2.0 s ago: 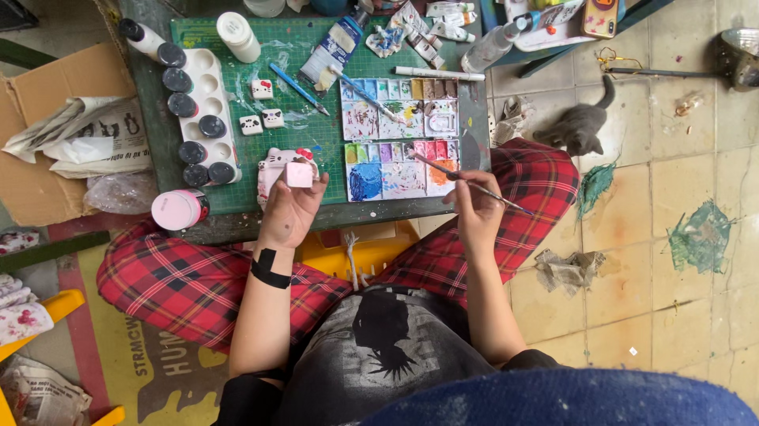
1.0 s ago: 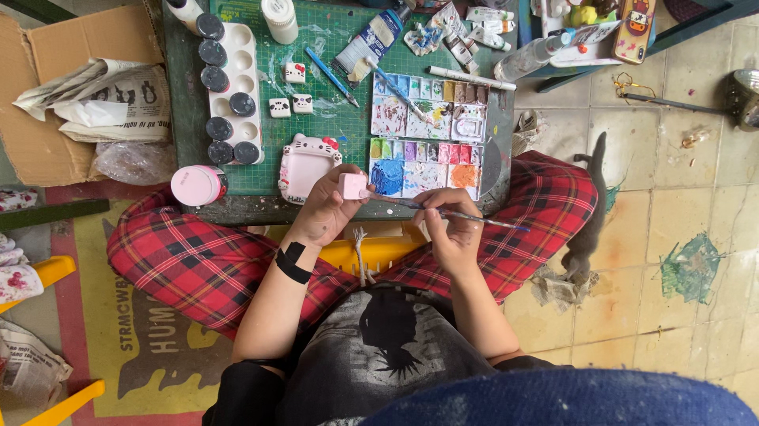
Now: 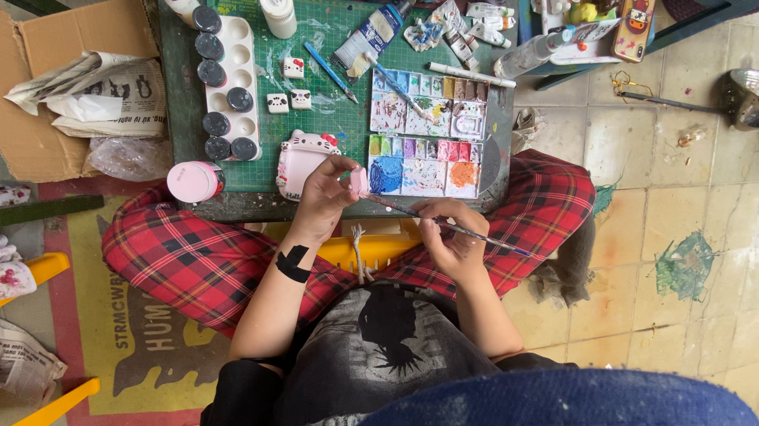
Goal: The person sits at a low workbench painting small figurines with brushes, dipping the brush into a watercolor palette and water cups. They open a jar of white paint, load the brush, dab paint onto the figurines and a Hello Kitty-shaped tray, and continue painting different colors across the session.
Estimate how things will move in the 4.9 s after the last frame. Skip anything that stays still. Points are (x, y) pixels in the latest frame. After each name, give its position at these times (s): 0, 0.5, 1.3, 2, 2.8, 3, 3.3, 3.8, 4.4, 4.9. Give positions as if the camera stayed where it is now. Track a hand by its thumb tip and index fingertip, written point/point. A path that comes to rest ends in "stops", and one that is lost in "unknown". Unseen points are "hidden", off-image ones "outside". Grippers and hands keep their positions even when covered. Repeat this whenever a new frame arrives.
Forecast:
small pink square figurine: (358, 181) (357, 176) (352, 165) (351, 167) (353, 165) (352, 166) (353, 171) (357, 175) (352, 175) (342, 165)
long dark paint-stained brush: (451, 227) (441, 227) (440, 219) (443, 212) (452, 208) (444, 215) (442, 226) (448, 221) (437, 225) (448, 218)
left hand: (356, 196)/(354, 168) (357, 188)/(352, 162) (338, 177)/(355, 155) (343, 181)/(349, 158) (335, 170)/(364, 161) (335, 177)/(361, 162) (347, 187)/(352, 159) (351, 193)/(354, 163) (349, 193)/(343, 165) (322, 178)/(350, 164)
right hand: (424, 215)/(426, 214) (422, 215)/(425, 214) (419, 207)/(422, 206) (426, 204)/(429, 203) (432, 202)/(434, 201) (427, 204)/(432, 201) (424, 212)/(429, 210) (427, 208)/(429, 206) (421, 215)/(422, 211) (433, 208)/(432, 206)

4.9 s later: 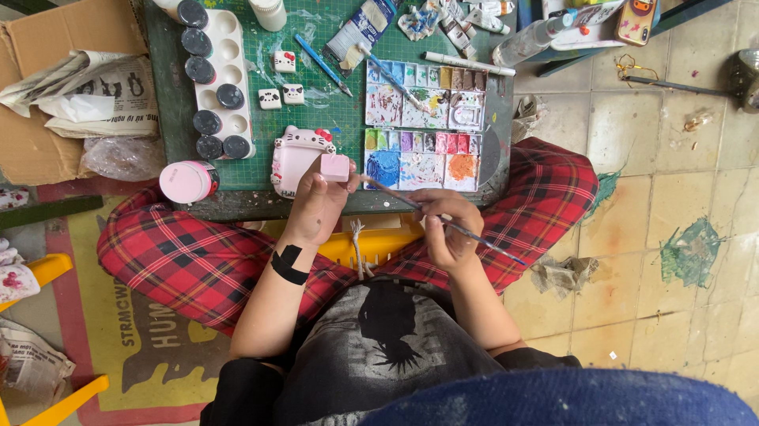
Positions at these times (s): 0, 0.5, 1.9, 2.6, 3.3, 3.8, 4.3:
small pink square figurine: (336, 167) (340, 173) (347, 171) (355, 179) (353, 167) (349, 142) (345, 119)
long dark paint-stained brush: (444, 220) (436, 220) (467, 199) (455, 203) (473, 212) (479, 197) (416, 157)
left hand: (315, 181)/(344, 166) (317, 178)/(353, 173) (358, 190)/(327, 156) (363, 187)/(334, 163) (353, 180)/(341, 141) (334, 122)/(340, 95) (319, 143)/(302, 124)
right hand: (428, 210)/(427, 207) (419, 211)/(419, 208) (455, 194)/(457, 189) (443, 200)/(439, 195) (460, 203)/(456, 198) (467, 190)/(466, 184) (404, 154)/(405, 149)

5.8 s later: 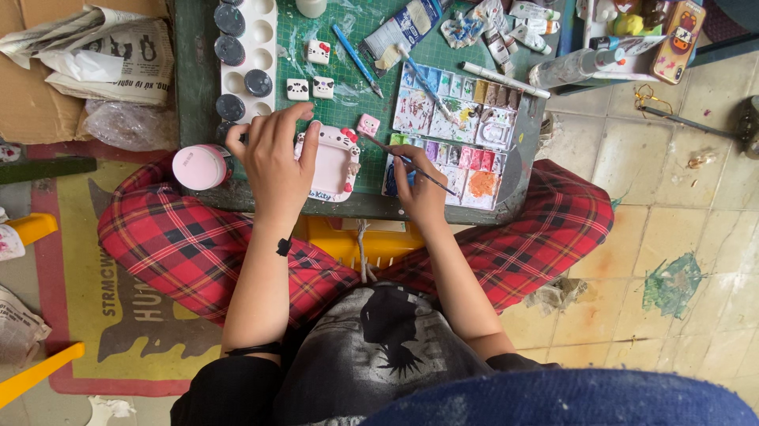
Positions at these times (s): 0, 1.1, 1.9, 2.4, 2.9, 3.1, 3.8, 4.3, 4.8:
long dark paint-stained brush: (408, 163) (430, 165) (404, 162) (417, 161) (459, 168) (498, 182) (492, 186) (496, 183) (499, 194)
left hand: (318, 123)/(307, 108) (272, 110)/(254, 88) (230, 107)/(244, 84) (227, 106)/(241, 83) (206, 103)/(213, 78) (215, 116)/(209, 91) (265, 147)/(261, 134) (252, 147)/(250, 132) (252, 144)/(246, 127)
right hand: (399, 160)/(400, 152) (416, 159)/(416, 153) (399, 160)/(399, 150) (406, 154)/(407, 147) (454, 164)/(454, 161) (503, 180)/(498, 179) (486, 178)/(484, 180) (492, 176)/(490, 177) (488, 185)/(493, 182)

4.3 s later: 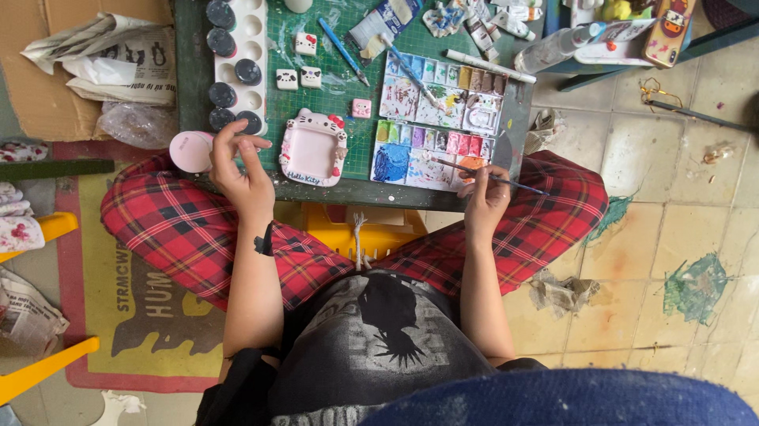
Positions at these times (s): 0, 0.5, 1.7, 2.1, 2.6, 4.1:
long dark paint-stained brush: (487, 176) (490, 186) (477, 181) (493, 182) (524, 149) outside
right hand: (483, 170)/(482, 171) (479, 178)/(484, 175) (470, 177)/(472, 176) (490, 176)/(489, 177) (520, 141)/(517, 141) outside

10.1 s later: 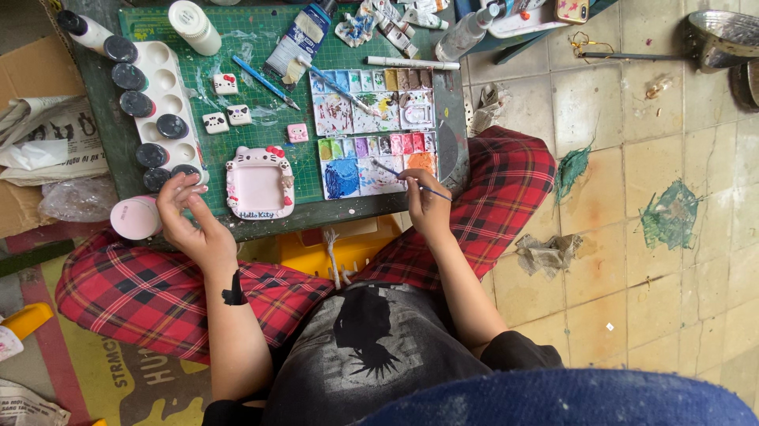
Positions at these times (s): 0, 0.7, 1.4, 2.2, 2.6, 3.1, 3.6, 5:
thin blue paintbrush: (412, 180) (410, 181) (420, 180) (420, 184) (412, 187) (418, 184) (433, 173) (417, 185)
left hand: (190, 192)/(183, 176) (188, 192)/(180, 177) (188, 192)/(179, 176) (188, 191)/(179, 176) (188, 191)/(180, 176) (190, 190)/(180, 175) (225, 204)/(211, 189) (236, 200)/(226, 186)
right hand: (413, 176)/(405, 176) (414, 177)/(406, 176) (416, 178)/(408, 176) (414, 183)/(413, 179) (410, 186)/(410, 183) (420, 178)/(416, 177) (442, 166)/(432, 171) (418, 180)/(416, 179)

